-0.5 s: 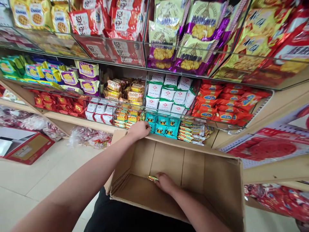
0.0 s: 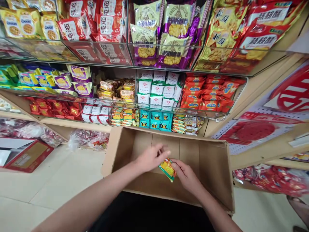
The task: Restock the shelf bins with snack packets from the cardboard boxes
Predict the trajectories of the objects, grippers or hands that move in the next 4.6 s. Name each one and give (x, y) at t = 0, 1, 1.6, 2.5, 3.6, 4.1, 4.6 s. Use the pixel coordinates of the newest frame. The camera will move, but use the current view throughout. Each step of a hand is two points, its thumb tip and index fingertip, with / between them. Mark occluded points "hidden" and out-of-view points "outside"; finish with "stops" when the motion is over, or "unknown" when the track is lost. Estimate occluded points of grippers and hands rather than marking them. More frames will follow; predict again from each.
yellow and green snack packet: (168, 169) (174, 159) (181, 141) hidden hidden hidden hidden
left hand: (166, 150)/(166, 149) (166, 138)/(164, 148) (168, 143)/(168, 137) (146, 124)/(144, 128) stops
right hand: (172, 165)/(167, 162) (182, 155)/(179, 156) (187, 143)/(187, 138) unknown

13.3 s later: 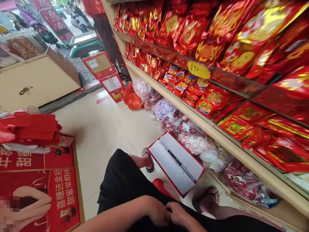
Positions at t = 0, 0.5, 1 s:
red cardboard box with white flaps: (176, 164) (175, 157) (175, 158)
left hand: (162, 225)/outside (173, 179)/(176, 176) (164, 169)/(163, 168)

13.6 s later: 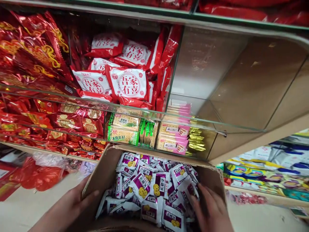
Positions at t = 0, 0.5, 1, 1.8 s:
red cardboard box with white flaps: (155, 190) (136, 214) stops
white and purple snack packet: (188, 190) (184, 178) (170, 157) (168, 169)
left hand: (97, 189)/(99, 170) (165, 208)/(166, 172) (154, 151)/(165, 155) (168, 164)/(168, 141)
right hand: (196, 201)/(200, 186) (178, 190)/(185, 175) (194, 152)/(189, 153) (186, 149)/(177, 144)

